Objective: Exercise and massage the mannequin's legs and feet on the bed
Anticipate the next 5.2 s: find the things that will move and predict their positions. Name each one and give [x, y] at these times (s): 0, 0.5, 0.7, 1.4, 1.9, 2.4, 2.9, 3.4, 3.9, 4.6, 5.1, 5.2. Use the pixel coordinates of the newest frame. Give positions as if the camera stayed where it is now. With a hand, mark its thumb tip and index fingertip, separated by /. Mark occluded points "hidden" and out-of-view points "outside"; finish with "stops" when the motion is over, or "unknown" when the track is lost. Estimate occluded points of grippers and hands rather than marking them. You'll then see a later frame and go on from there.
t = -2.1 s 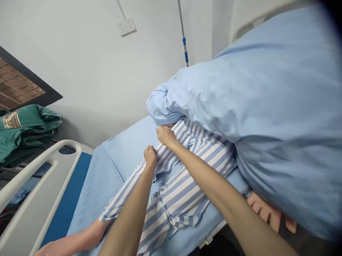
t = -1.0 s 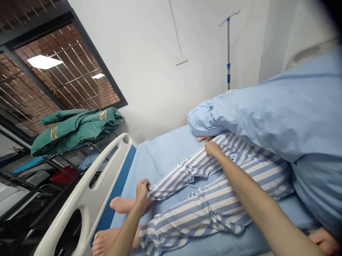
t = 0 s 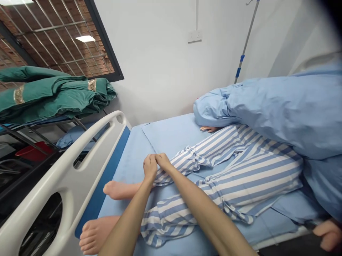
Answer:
left hand: [154, 158]/[156, 163] [179, 141]/[181, 146] [190, 137]/[191, 143] [215, 131]/[216, 136] [222, 134]/[221, 139] [172, 156]/[171, 160] [149, 168]/[150, 174] [152, 163]/[152, 168] [172, 156]/[171, 160] [203, 136]/[205, 143] [213, 137]/[212, 143] [213, 136]/[211, 142]
right hand: [156, 154]/[155, 162] [183, 140]/[186, 145] [196, 129]/[198, 135] [217, 124]/[217, 130] [222, 123]/[224, 130] unknown

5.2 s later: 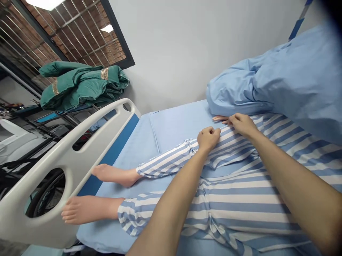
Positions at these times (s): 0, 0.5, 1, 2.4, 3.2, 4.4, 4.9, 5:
left hand: [218, 128]/[214, 136] [160, 162]/[158, 172] [128, 183]/[130, 192] [129, 183]/[129, 193] [170, 180]/[166, 193] [226, 171]/[235, 189] [126, 186]/[128, 198] [127, 187]/[129, 198]
right hand: [229, 117]/[229, 123] [220, 134]/[220, 141] [131, 184]/[132, 190] [138, 181]/[139, 193] [186, 183]/[192, 200] [281, 169]/[284, 187] [262, 167]/[265, 182] [242, 167]/[243, 181]

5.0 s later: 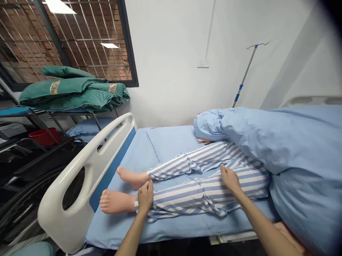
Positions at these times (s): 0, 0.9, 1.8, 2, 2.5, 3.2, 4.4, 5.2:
left hand: [151, 182]/[151, 191] [151, 179]/[154, 183] [172, 176]/[175, 182] [178, 172]/[180, 179] [192, 172]/[193, 180] [216, 166]/[217, 173] [183, 173]/[180, 181] [153, 186]/[153, 191]
right hand: [221, 167]/[221, 175] [154, 179]/[150, 188] [175, 174]/[174, 181] [185, 170]/[182, 178] [196, 168]/[197, 176] [223, 164]/[224, 173] [239, 161]/[240, 169] [200, 159]/[203, 166]

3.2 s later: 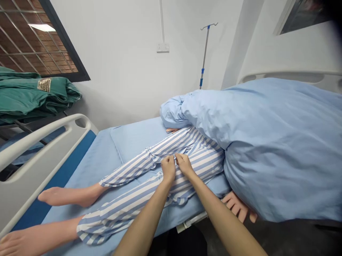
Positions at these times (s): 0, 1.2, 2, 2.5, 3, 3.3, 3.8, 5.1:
left hand: [171, 158]/[172, 164] [134, 176]/[130, 187] [101, 202]/[104, 206] [93, 196]/[101, 196] [96, 195]/[104, 196] [110, 185]/[116, 188] [139, 172]/[141, 179] [183, 168]/[184, 172]
right hand: [177, 154]/[180, 162] [195, 146]/[196, 154] [154, 154]/[158, 161] [93, 198]/[99, 206] [102, 189]/[107, 198] [112, 180]/[115, 190] [143, 166]/[148, 174] [201, 137]/[199, 141]

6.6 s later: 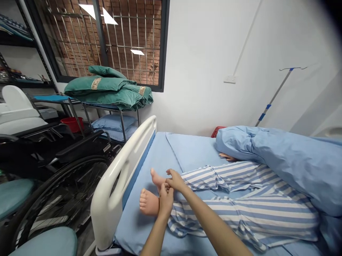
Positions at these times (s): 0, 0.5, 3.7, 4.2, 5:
mannequin's right leg in striped pajamas: [211, 177] [209, 178] [217, 181] [239, 165] [245, 161]
left hand: [171, 188]/[171, 187] [153, 190]/[157, 191] [173, 202]/[166, 198] [212, 180]/[211, 166] [300, 168]/[284, 136]
right hand: [169, 180]/[166, 173] [162, 188]/[160, 180] [172, 201]/[173, 185] [220, 169]/[209, 150] [247, 146]/[236, 133]

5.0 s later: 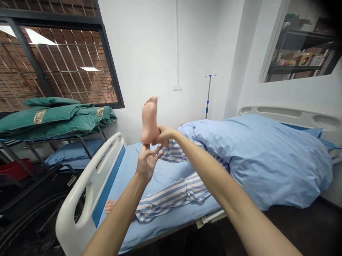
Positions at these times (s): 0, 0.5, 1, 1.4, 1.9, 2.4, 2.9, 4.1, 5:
mannequin's right leg in striped pajamas: [174, 151] [171, 168] [171, 169] [169, 160] [188, 146] [166, 153] [166, 170] [157, 171] [157, 171]
mannequin's left leg in striped pajamas: [182, 192] [182, 192] [182, 192] [182, 192] [182, 192] [182, 192] [182, 192] [183, 156] [174, 177]
left hand: [155, 152]/[153, 139] [131, 197]/[130, 197] [132, 201]/[131, 200] [130, 179]/[132, 170] [162, 140]/[162, 122] [131, 162]/[133, 151] [124, 227]/[122, 223] [132, 153]/[140, 137] [114, 192]/[115, 186]
right hand: [154, 145]/[151, 139] [137, 195]/[137, 181] [140, 196]/[137, 185] [142, 171]/[140, 160] [168, 132]/[164, 127] [140, 158]/[139, 149] [132, 192]/[135, 183] [148, 136]/[146, 129] [125, 185]/[129, 172]

